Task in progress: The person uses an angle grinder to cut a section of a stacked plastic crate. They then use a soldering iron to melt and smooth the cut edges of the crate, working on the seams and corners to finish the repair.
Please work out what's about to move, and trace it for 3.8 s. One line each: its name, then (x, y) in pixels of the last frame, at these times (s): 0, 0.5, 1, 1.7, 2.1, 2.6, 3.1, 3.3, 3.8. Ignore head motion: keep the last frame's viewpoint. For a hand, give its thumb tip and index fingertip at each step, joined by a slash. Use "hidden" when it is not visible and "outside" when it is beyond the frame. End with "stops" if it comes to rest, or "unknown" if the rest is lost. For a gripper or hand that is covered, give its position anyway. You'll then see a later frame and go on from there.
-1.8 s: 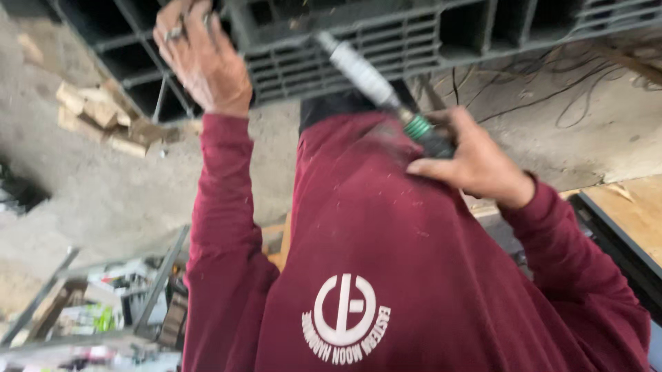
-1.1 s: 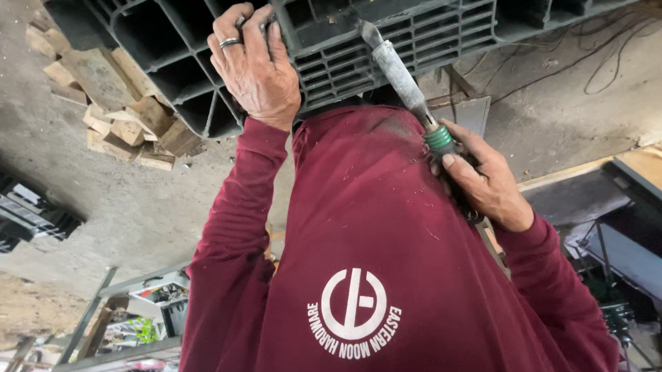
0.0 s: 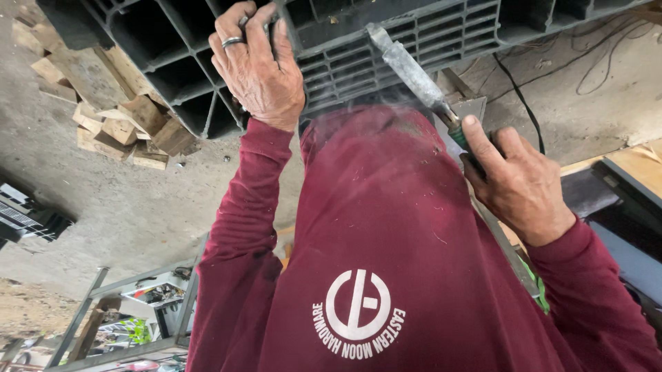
soldering iron with green and black handle: (440, 107) (444, 108) (443, 109) (446, 110) (445, 110) (480, 108) (521, 101) (517, 99) (510, 90)
left hand: (283, 21)/(270, 7) (287, 22)/(273, 8) (289, 19)/(274, 8) (288, 17)/(270, 5) (288, 11)/outside (281, 26)/(270, 15) (295, 38)/(288, 31) (294, 33)/(287, 17) (292, 28)/(282, 13)
right hand: (467, 161)/(467, 117) (477, 159)/(468, 117) (477, 153)/(465, 117) (476, 151)/(454, 128) (473, 147)/(453, 129) (491, 165)/(513, 114) (526, 159)/(546, 110) (524, 163)/(546, 106) (519, 160)/(535, 98)

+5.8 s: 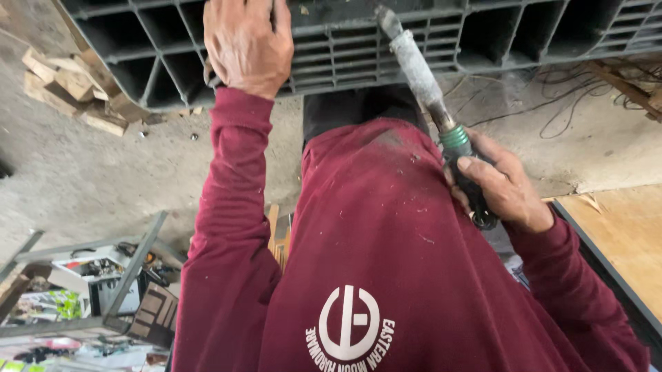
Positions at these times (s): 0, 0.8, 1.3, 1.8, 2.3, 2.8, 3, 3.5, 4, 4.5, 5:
soldering iron with green and black handle: (441, 116) (449, 117) (454, 119) (466, 110) (503, 81) (509, 56) (529, 47) outside outside outside outside
right hand: (462, 159)/(445, 131) (473, 158)/(452, 135) (465, 174)/(472, 121) (494, 173)/(492, 110) (541, 134)/(541, 70) (594, 81)/(557, 26) (606, 72)/(590, 2) outside outside outside outside

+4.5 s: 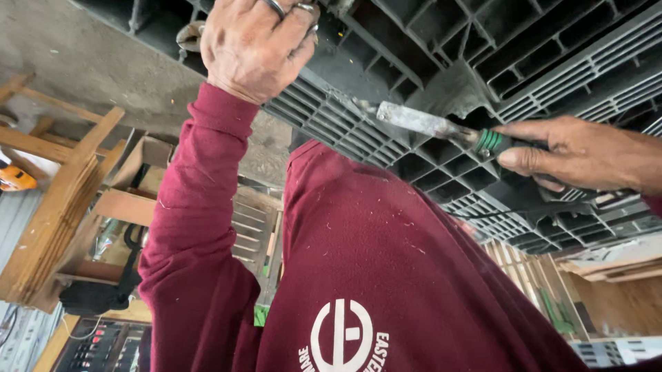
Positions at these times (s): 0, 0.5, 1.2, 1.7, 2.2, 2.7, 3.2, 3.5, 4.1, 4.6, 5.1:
soldering iron with green and black handle: (465, 135) (461, 141) (465, 138) (454, 133) (447, 128) (445, 127) (446, 127) (448, 129) (447, 133) (447, 134) (441, 134)
left hand: (299, 35)/(305, 19) (298, 33)/(306, 15) (289, 26)/(301, 7) (289, 26)/(301, 8) (291, 35)/(299, 13) (288, 32)/(296, 12) (286, 35)/(292, 14) (285, 31)/(292, 16) (284, 30)/(293, 15) (279, 32)/(290, 15) (273, 33)/(276, 18)
right hand: (496, 162)/(491, 144) (491, 164)/(481, 152) (493, 162)/(491, 146) (481, 159)/(472, 143) (484, 151)/(461, 139) (479, 150)/(461, 133) (479, 152)/(468, 133) (478, 154)/(466, 137) (478, 158)/(463, 138) (477, 159)/(461, 145) (474, 163)/(457, 145)

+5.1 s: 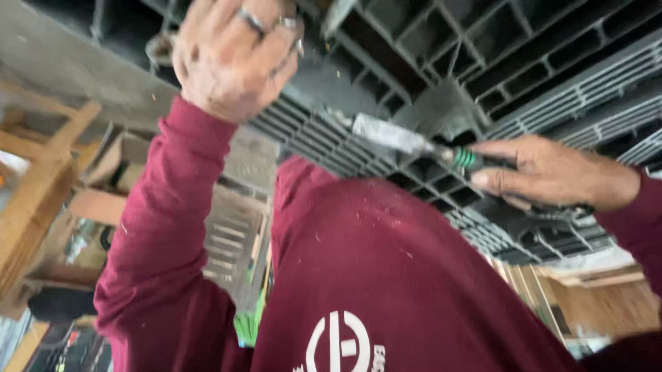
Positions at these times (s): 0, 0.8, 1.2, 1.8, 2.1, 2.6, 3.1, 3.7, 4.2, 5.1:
soldering iron with green and black handle: (440, 153) (447, 166) (463, 171) (458, 167) (457, 166) (450, 159) (450, 158) (457, 169) (453, 166) (437, 153)
left hand: (281, 50)/(286, 37) (284, 57)/(284, 48) (268, 54)/(276, 33) (268, 44)/(279, 26) (275, 48)/(282, 29) (272, 43)/(281, 24) (270, 41)/(281, 22) (269, 42)/(280, 27) stops
right hand: (472, 184)/(454, 163) (477, 197)/(459, 171) (495, 205)/(478, 184) (491, 195)/(481, 173) (485, 192)/(481, 168) (481, 186)/(479, 162) (479, 186)/(480, 163) (487, 195)/(480, 173) (481, 194)/(475, 170) (464, 183)/(451, 162)

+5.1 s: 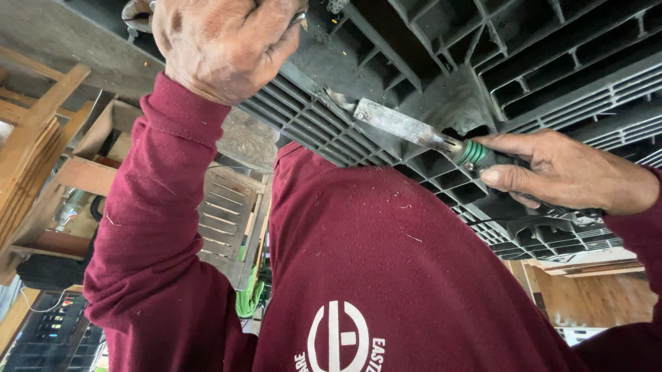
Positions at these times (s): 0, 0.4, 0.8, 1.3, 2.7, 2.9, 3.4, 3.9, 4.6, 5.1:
soldering iron with green and black handle: (448, 146) (443, 145) (442, 145) (442, 143) (453, 156) (456, 157) (460, 168) (456, 170) (465, 167) (455, 176)
left hand: (277, 19)/(292, 1) (279, 21)/outside (280, 23)/outside (298, 28)/outside (289, 23)/outside (291, 22)/outside (284, 19)/(290, 1) (279, 19)/(287, 3) stops
right hand: (476, 179)/(462, 156) (469, 178)/(455, 152) (477, 179)/(450, 157) (470, 175)/(454, 153) (487, 189)/(466, 165) (486, 188)/(476, 168) (490, 198)/(474, 176) (486, 201)/(473, 180) (491, 198)/(482, 184) (481, 213)/(481, 190)

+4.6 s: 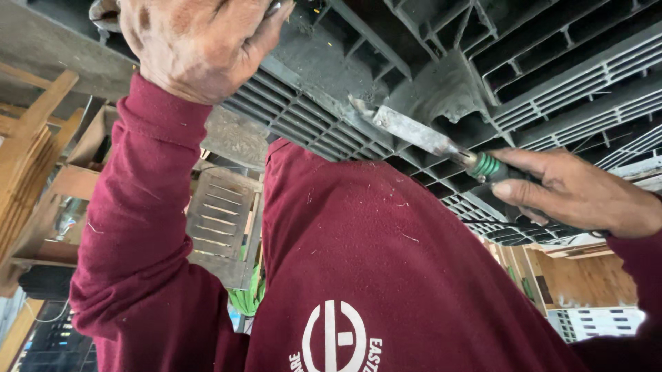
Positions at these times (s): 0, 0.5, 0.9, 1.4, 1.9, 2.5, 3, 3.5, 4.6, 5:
soldering iron with green and black handle: (462, 157) (453, 168) (440, 169) (424, 168) (405, 159) (407, 153) (398, 150) (361, 142) (304, 144) (315, 148)
left hand: (262, 11)/outside (259, 13)/outside (249, 5)/outside outside (247, 0)/outside (269, 14)/outside (261, 15)/outside outside outside outside
right hand: (491, 189)/(481, 174) (481, 204)/(480, 180) (472, 206)/(467, 189) (452, 204)/(452, 192) (432, 190)/(438, 179) (435, 190)/(438, 167) (426, 204)/(419, 165) (368, 189)/(392, 148) (285, 190)/(326, 159) (293, 192)/(332, 160)

